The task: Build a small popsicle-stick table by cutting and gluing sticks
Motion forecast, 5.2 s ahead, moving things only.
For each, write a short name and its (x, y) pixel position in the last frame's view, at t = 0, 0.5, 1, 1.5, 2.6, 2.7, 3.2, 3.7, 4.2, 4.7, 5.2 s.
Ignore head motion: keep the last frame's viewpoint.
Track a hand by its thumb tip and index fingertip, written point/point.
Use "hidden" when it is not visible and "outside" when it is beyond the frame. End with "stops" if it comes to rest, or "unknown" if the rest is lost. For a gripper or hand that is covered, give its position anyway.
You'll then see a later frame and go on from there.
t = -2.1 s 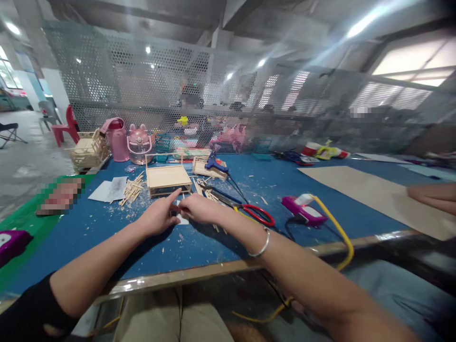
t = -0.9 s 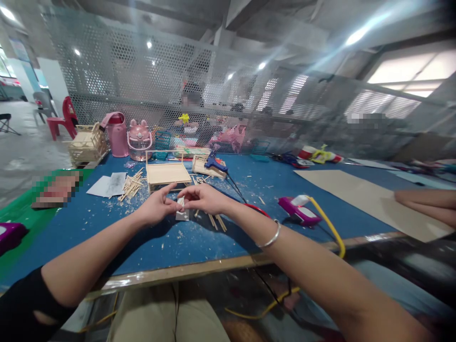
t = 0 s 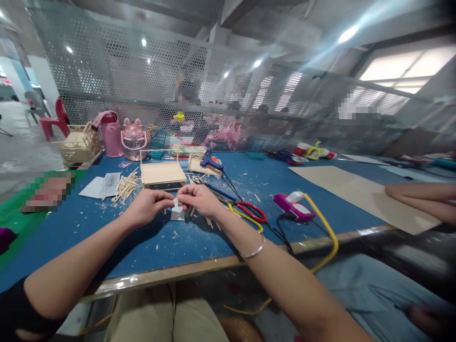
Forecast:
short wooden stick pieces: (176, 201) (175, 197) (175, 192) (177, 197) (176, 197) (176, 197) (177, 196) (177, 200) (178, 198) (177, 199) (173, 195)
left hand: (173, 202)/(175, 203) (175, 199)/(177, 201) (176, 195)/(175, 203) (177, 203)/(178, 203) (177, 195)/(178, 197) (178, 196)/(177, 198) (177, 194)/(177, 195) (180, 199)/(180, 203) (181, 199)/(170, 177) (180, 198)/(171, 178) (175, 192)/(164, 180)
right hand: (176, 197)/(178, 198) (176, 194)/(177, 196) (181, 193)/(177, 190) (180, 192)/(180, 197) (175, 200)/(173, 208) (174, 200)/(175, 210) (175, 202)/(175, 196) (172, 206)/(173, 199) (174, 203)/(174, 196) (175, 203)/(175, 198) (190, 196)/(188, 180)

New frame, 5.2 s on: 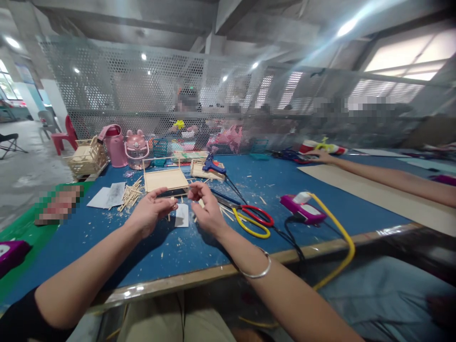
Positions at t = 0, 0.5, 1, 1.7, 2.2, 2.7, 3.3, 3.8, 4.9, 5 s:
left hand: (177, 200)/(167, 188) (181, 206)/(174, 190) (179, 200)/(171, 188) (176, 196)/(171, 184) (180, 210)/(187, 205) (184, 208)/(185, 211) (176, 196)/(176, 198) (177, 198)/(178, 202) (175, 195)/(176, 201) (174, 195)/(176, 201)
right hand: (192, 203)/(189, 187) (190, 204)/(183, 199) (184, 202)/(178, 199) (176, 201)/(174, 213) (184, 210)/(186, 213) (186, 202)/(185, 202) (184, 210)/(172, 188) (182, 212)/(167, 193) (207, 192)/(216, 200) (222, 201)/(229, 207)

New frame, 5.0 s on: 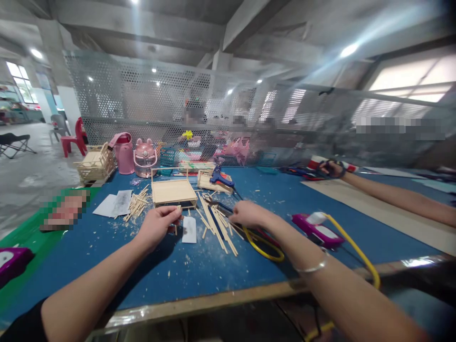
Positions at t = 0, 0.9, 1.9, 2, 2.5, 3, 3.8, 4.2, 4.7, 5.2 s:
red and yellow handled scissors: (244, 224) (240, 218) (210, 207) (208, 199) (202, 197) (202, 198) (208, 199) (206, 200) (205, 201) (213, 198)
short wooden stick pieces: (180, 209) (183, 210) (183, 208) (184, 210) (186, 216) (188, 221) (190, 215) (188, 218) (189, 227) (189, 222)
left hand: (184, 209)/(184, 215) (187, 213)/(187, 216) (185, 213)/(187, 214) (187, 213)/(188, 216) (190, 215)/(177, 193) (193, 218)/(185, 199) (190, 220)/(191, 224) (188, 221)/(191, 224) (189, 224)/(198, 237) (194, 225)/(193, 236)
right hand: (231, 218)/(238, 224) (240, 232)/(230, 216) (194, 218)/(198, 208) (192, 210)/(196, 199) (188, 210)/(193, 195) (187, 213)/(193, 198) (192, 208)/(198, 197) (189, 211)/(195, 200) (191, 220)/(191, 199) (195, 210)/(197, 191)

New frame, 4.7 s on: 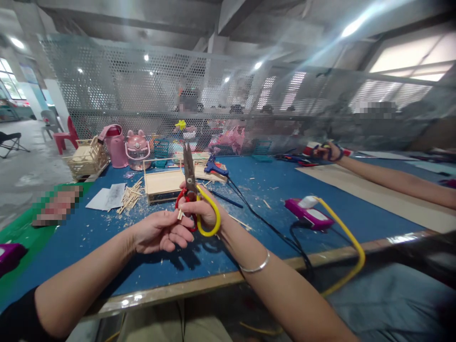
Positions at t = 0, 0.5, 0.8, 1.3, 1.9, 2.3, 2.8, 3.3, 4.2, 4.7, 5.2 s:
red and yellow handled scissors: (193, 188) (200, 184) (197, 189) (190, 193) (193, 192) (191, 193) (193, 190) (195, 212) (197, 216) (197, 216) (193, 210)
short wooden stick pieces: (180, 215) (180, 210) (179, 205) (178, 211) (181, 213) (181, 213) (177, 206) (182, 213) (182, 216) (183, 215) (180, 212)
left hand: (180, 212)/(189, 224) (184, 213)/(185, 223) (183, 211)/(184, 220) (182, 213)/(185, 217) (182, 218)/(182, 222) (186, 214)/(186, 212) (184, 209)/(183, 218) (182, 213)/(183, 219) (179, 215)/(186, 218) (184, 217)/(184, 229) (181, 214)/(181, 222)
right hand: (181, 208)/(182, 188) (184, 198)/(188, 180) (181, 204)/(185, 183) (176, 209)/(180, 191) (179, 208)/(186, 194) (177, 208)/(184, 189) (180, 201)/(183, 188) (188, 241)/(184, 209) (187, 232)/(186, 213) (190, 227)/(189, 226) (188, 244)/(183, 206)

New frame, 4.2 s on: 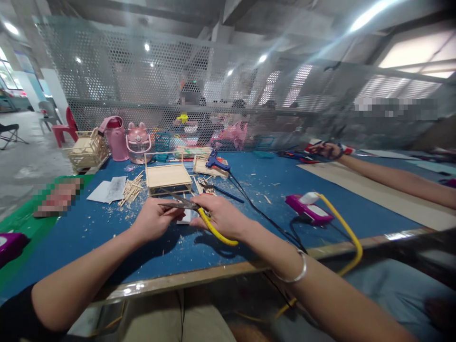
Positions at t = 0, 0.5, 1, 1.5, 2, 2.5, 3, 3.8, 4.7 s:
red and yellow handled scissors: (199, 209) (200, 210) (196, 203) (199, 209) (201, 213) (203, 214) (200, 215) (205, 199) (196, 184)
short wooden stick pieces: (185, 209) (185, 209) (182, 205) (183, 210) (184, 214) (185, 219) (186, 218) (182, 210) (182, 204)
left hand: (182, 208)/(188, 212) (187, 210)/(186, 222) (184, 207)/(183, 215) (189, 217)/(185, 231) (191, 221)/(185, 235) (189, 224)/(185, 231) (192, 223)/(185, 237) (185, 212)/(183, 222) (186, 206)/(185, 214)
right hand: (189, 225)/(188, 207) (192, 220)/(191, 219) (191, 236)/(185, 200) (198, 247)/(187, 208) (198, 244)/(189, 211) (198, 234)/(197, 219) (196, 244)/(190, 213) (199, 220)/(194, 201) (184, 202)/(184, 185)

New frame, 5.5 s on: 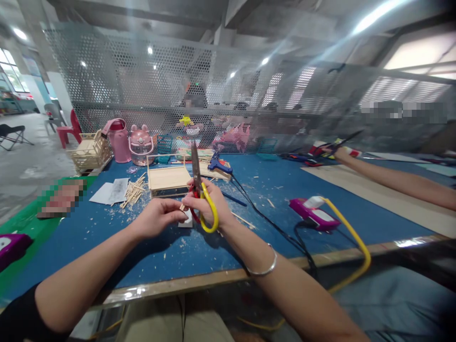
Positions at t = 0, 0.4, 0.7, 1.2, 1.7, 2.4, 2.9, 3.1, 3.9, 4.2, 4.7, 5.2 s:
red and yellow handled scissors: (199, 185) (202, 186) (208, 179) (208, 179) (210, 179) (210, 178) (209, 179) (210, 179) (208, 179) (189, 191) (185, 196) (186, 197)
short wooden stick pieces: (182, 206) (182, 203) (185, 192) (186, 189) (187, 192) (187, 191) (187, 191) (187, 192) (181, 189) (177, 185) stops
left hand: (188, 214)/(189, 217) (185, 208)/(185, 206) (193, 189)/(189, 202) (188, 184)/(188, 203) (186, 188)/(187, 203) (190, 193)/(189, 199) (190, 193)/(185, 194) (190, 194)/(185, 196) (183, 186)/(177, 180) (177, 182)/(166, 180) (176, 183)/(158, 189) (178, 182)/(155, 187)
right hand: (182, 201)/(188, 186) (185, 199)/(191, 185) (189, 186)/(198, 176) (188, 185)/(199, 178) (190, 186)/(202, 177) (191, 185)/(197, 174) (190, 186)/(197, 176) (190, 187)/(197, 175) (193, 181)/(196, 178) (182, 203)/(176, 193) (182, 210)/(169, 196) (186, 210)/(169, 195)

